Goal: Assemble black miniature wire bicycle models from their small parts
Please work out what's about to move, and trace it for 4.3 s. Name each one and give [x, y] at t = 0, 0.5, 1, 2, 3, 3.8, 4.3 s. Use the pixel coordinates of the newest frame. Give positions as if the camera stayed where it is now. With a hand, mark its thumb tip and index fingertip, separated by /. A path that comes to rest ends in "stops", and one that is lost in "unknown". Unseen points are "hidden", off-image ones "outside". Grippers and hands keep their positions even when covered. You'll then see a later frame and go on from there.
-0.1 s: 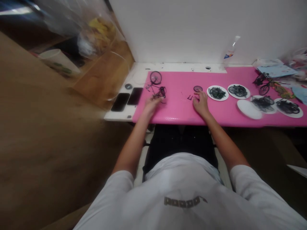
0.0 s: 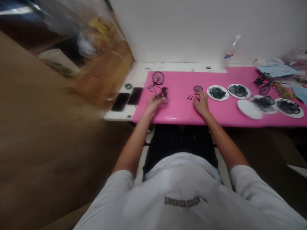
black miniature bicycle model: hidden [165, 90] [167, 91] [168, 92] [169, 92] [174, 94] [169, 91]
right hand: [195, 98]/[194, 94] [195, 98]/[193, 96] [193, 99]/[192, 97] [188, 101]/[186, 98] [182, 93]/[181, 92] [182, 101]/[186, 101] [184, 101]/[185, 102]

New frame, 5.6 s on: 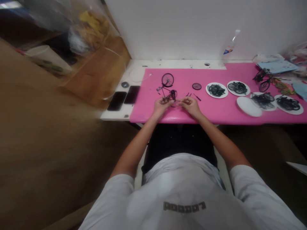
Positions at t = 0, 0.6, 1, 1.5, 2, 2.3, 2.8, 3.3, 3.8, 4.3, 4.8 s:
black miniature bicycle model: [168, 89] [169, 91] [170, 91] [171, 92] stops

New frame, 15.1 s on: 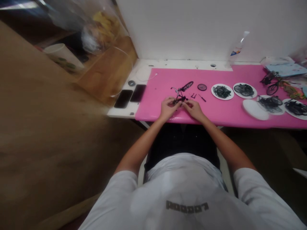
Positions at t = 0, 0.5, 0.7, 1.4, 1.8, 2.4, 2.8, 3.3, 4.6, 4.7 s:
black miniature bicycle model: [181, 95] [185, 97] [185, 97] [191, 102] [191, 102] [192, 102] [192, 102] [191, 102] [187, 95] [185, 95]
left hand: [182, 102]/[180, 99] [182, 103]/[182, 100] [182, 103]/[182, 100] [184, 107]/[183, 105] [184, 107]/[183, 105] [183, 106]/[183, 104] [186, 107]/[185, 103] [181, 100]/[182, 102] [179, 98]/[180, 100] [181, 100]/[180, 102]
right hand: [181, 103]/[181, 105] [183, 102]/[186, 97] [184, 102]/[190, 95] [184, 102]/[186, 101] [185, 102]/[187, 102] [185, 102]/[187, 101] [185, 101]/[188, 100] [186, 104]/[188, 100] [185, 101]/[186, 98] [185, 101]/[186, 98]

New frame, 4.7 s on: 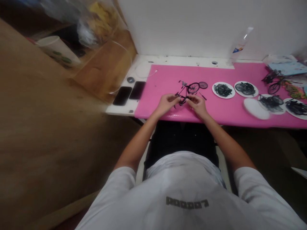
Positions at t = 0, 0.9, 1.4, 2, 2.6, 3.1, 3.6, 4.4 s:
black miniature bicycle model: [186, 93] [176, 87] [178, 88] [178, 88] [178, 88] [178, 89] [178, 88] [175, 86]
small black spoked wheel: [203, 85] [203, 85] [203, 85] [203, 85] [204, 92] [205, 93] [205, 94] [206, 86]
left hand: [181, 98]/[180, 100] [175, 94]/[175, 94] [176, 95]/[175, 94] [177, 95]/[176, 95] [176, 95]/[176, 95] [176, 95]/[176, 95] [176, 95]/[176, 94] [173, 91]/[173, 93]
right hand: [185, 99]/[186, 96] [197, 94]/[199, 92] [202, 96]/[205, 90] [198, 98]/[203, 89] [202, 94]/[203, 91] [205, 95]/[203, 92] [204, 96]/[205, 92] [209, 85]/[210, 84]

